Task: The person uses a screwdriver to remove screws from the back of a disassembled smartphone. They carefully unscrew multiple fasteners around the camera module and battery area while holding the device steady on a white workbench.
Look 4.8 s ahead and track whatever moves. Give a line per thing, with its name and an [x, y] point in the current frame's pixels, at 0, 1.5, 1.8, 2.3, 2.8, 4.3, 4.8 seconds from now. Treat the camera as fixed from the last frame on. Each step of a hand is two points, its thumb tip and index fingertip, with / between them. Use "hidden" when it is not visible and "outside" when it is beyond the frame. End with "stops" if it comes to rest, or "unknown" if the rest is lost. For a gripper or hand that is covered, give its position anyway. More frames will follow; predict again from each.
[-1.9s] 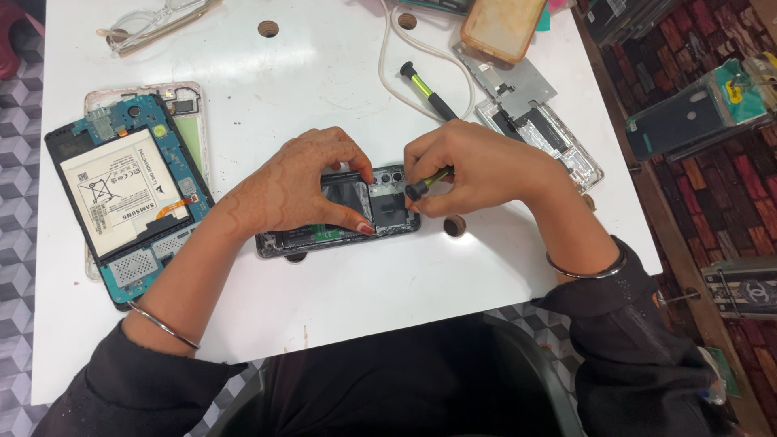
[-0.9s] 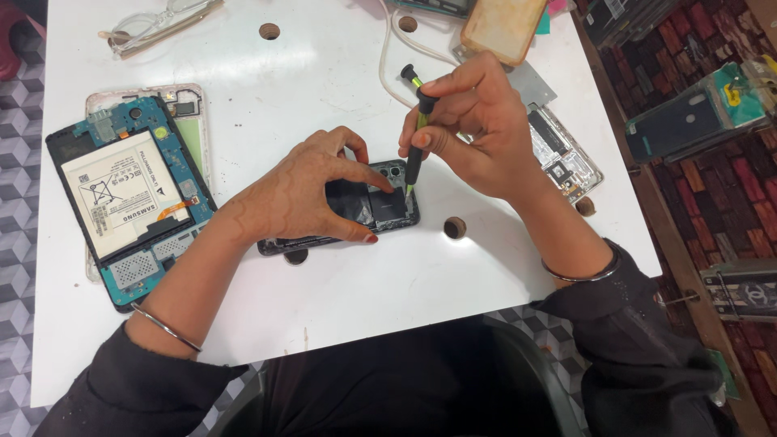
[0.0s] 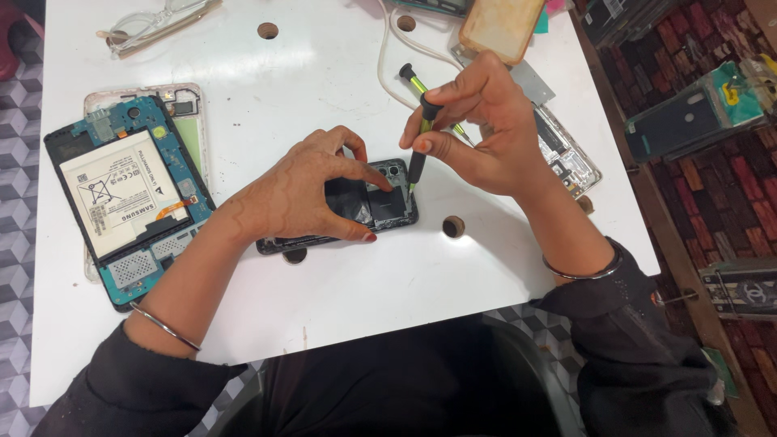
black and green precision screwdriver: [421, 140] [428, 158] [428, 166] [427, 154] [427, 146] [425, 119] [422, 122]
black smartphone with back cover removed: [338, 208] [333, 209] [332, 208] [334, 208] [339, 207] [356, 193] [356, 193]
left hand: [370, 248]/[384, 197] [367, 248]/[381, 197] [366, 247]/[380, 195] [365, 247]/[381, 196] [369, 243]/[384, 193] [229, 125]/[231, 117] [225, 128]/[228, 117]
right hand: [417, 139]/[439, 101] [434, 144]/[454, 133] [427, 174]/[460, 149] [429, 145]/[457, 121] [433, 146]/[457, 122] [421, 150]/[425, 79] [416, 151]/[422, 74]

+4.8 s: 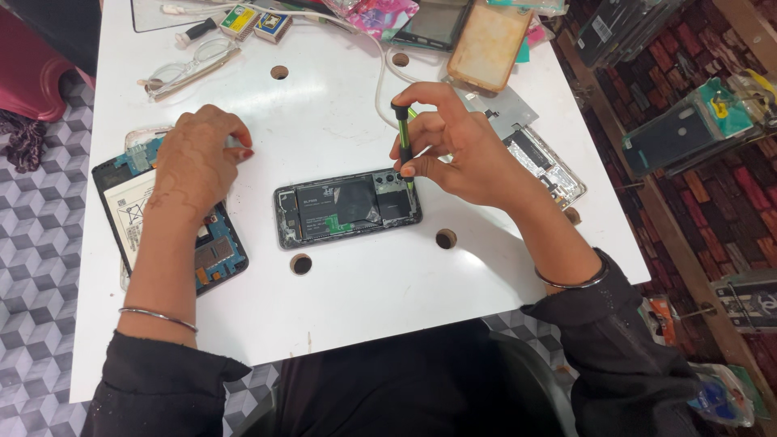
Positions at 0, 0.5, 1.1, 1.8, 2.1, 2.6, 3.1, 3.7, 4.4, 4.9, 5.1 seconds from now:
black and green precision screwdriver: [404, 143] [405, 143] [405, 139] [406, 140] [406, 140] [406, 137] [409, 140] [414, 136] [385, 167] [399, 204] [399, 204]
left hand: [242, 156]/[245, 147] [238, 157]/[247, 150] [236, 150]/[245, 149] [235, 156]/[246, 155] [233, 162]/[246, 152] [231, 153]/[240, 132] [250, 139]/[256, 120] [282, 128]/[281, 129] [358, 198]/[355, 192] [363, 214]/[359, 204] [362, 211]/[360, 202]
right hand: [402, 170]/[401, 103] [402, 167]/[400, 102] [404, 161]/[401, 101] [401, 163]/[402, 101] [399, 164]/[404, 99] [397, 160]/[413, 104] [407, 145]/[418, 107] [397, 142]/[424, 96] [374, 180]/[368, 153] [391, 200]/[366, 197] [397, 201]/[366, 197]

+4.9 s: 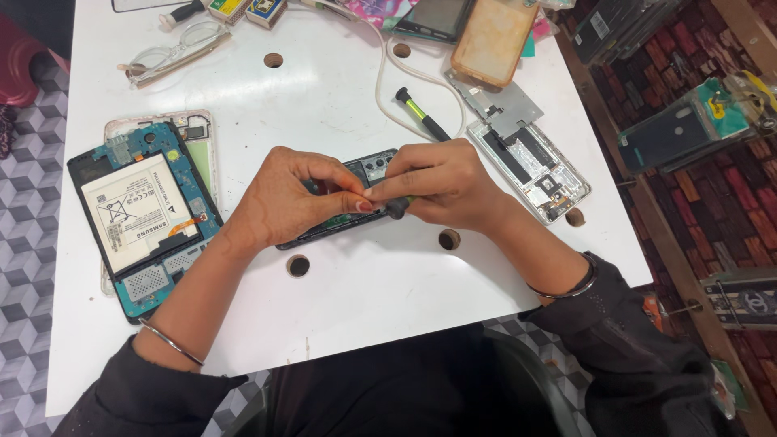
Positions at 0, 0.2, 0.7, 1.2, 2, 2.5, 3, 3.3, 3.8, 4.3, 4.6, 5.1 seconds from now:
black and green precision screwdriver: [407, 199] [406, 198] [396, 192] [398, 178] [394, 174] [393, 175] [387, 174] [389, 166] [391, 163] [395, 158] [395, 159] [385, 166]
left hand: [367, 209]/[362, 198] [365, 205]/[363, 196] [362, 203]/[362, 192] [371, 242]/[360, 157] [371, 241]/[364, 165] stops
right hand: [397, 194]/[373, 192] [404, 195]/[373, 191] [383, 200]/[372, 188] [391, 188]/[383, 170] [384, 187]/[379, 167] [380, 190]/[381, 171] [379, 185]/[373, 167] [380, 181]/[377, 168] [379, 176]/[378, 162] [375, 176]/[381, 158] [380, 178]/[382, 168] [380, 176]/[376, 162]

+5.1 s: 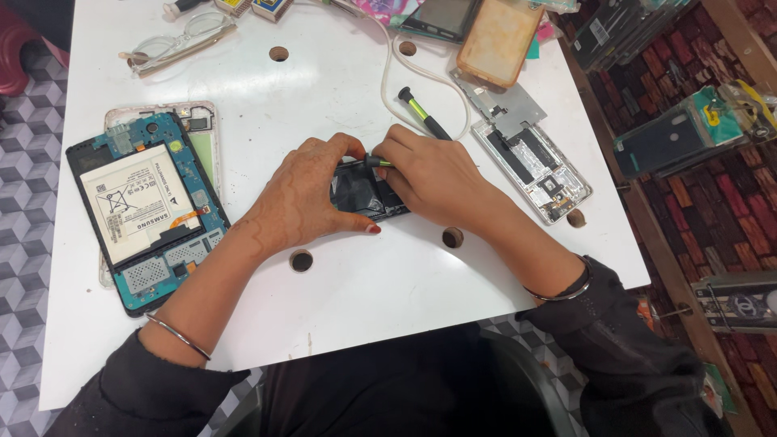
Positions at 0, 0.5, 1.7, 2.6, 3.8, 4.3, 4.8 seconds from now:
black and green precision screwdriver: [387, 163] [389, 162] [383, 166] [426, 113] [392, 137] [384, 149] [387, 144]
left hand: [376, 240]/[362, 160] [375, 238]/[362, 160] [377, 238]/[363, 158] [375, 235]/[371, 178] stops
right hand: [382, 173]/[378, 159] [388, 175]/[381, 160] [390, 180]/[375, 159] [423, 115]/[457, 74] [396, 140]/[408, 101] [380, 163]/[398, 126] [376, 159]/[397, 118]

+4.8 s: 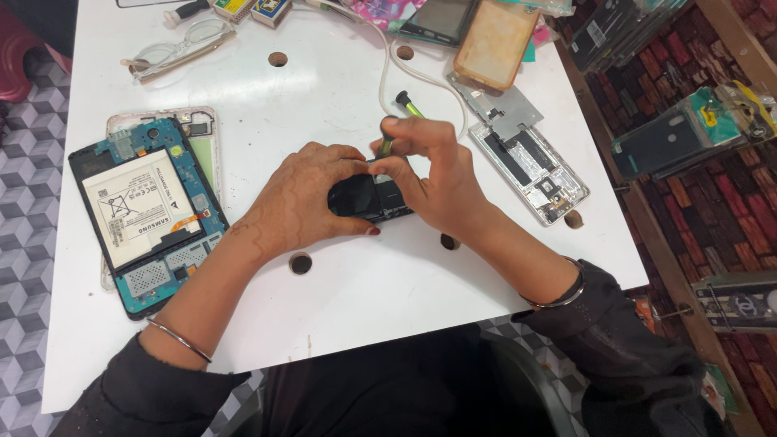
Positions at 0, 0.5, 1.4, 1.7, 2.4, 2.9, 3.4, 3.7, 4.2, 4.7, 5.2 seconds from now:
right hand: [375, 162]/[395, 121] [378, 164]/[401, 123] [390, 151]/[403, 120] [387, 158]/[412, 120] [398, 149]/[422, 114] [393, 165]/[412, 137] [378, 179]/[422, 127] [388, 151]/[411, 107] [395, 147]/[423, 116] [387, 155]/[414, 112] [390, 153]/[415, 110]

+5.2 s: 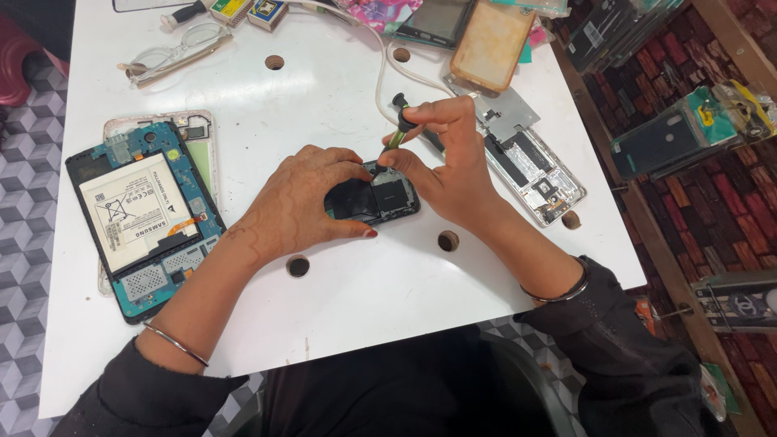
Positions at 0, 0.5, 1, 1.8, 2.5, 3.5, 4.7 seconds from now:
black and green precision screwdriver: [393, 142] [396, 143] [404, 142] [403, 127] [402, 129] [431, 103] [426, 107]
left hand: [371, 241]/[365, 188] [371, 241]/[366, 188] [370, 239]/[366, 187] [374, 241]/[367, 193] [374, 242]/[366, 190] [220, 134]/[229, 128] [225, 128]/[228, 130]
right hand: [386, 155]/[410, 112] [387, 153]/[414, 113] [386, 164]/[433, 112] [382, 145]/[429, 89] [383, 146]/[429, 89] [415, 118]/[440, 78] [410, 125]/[432, 84]

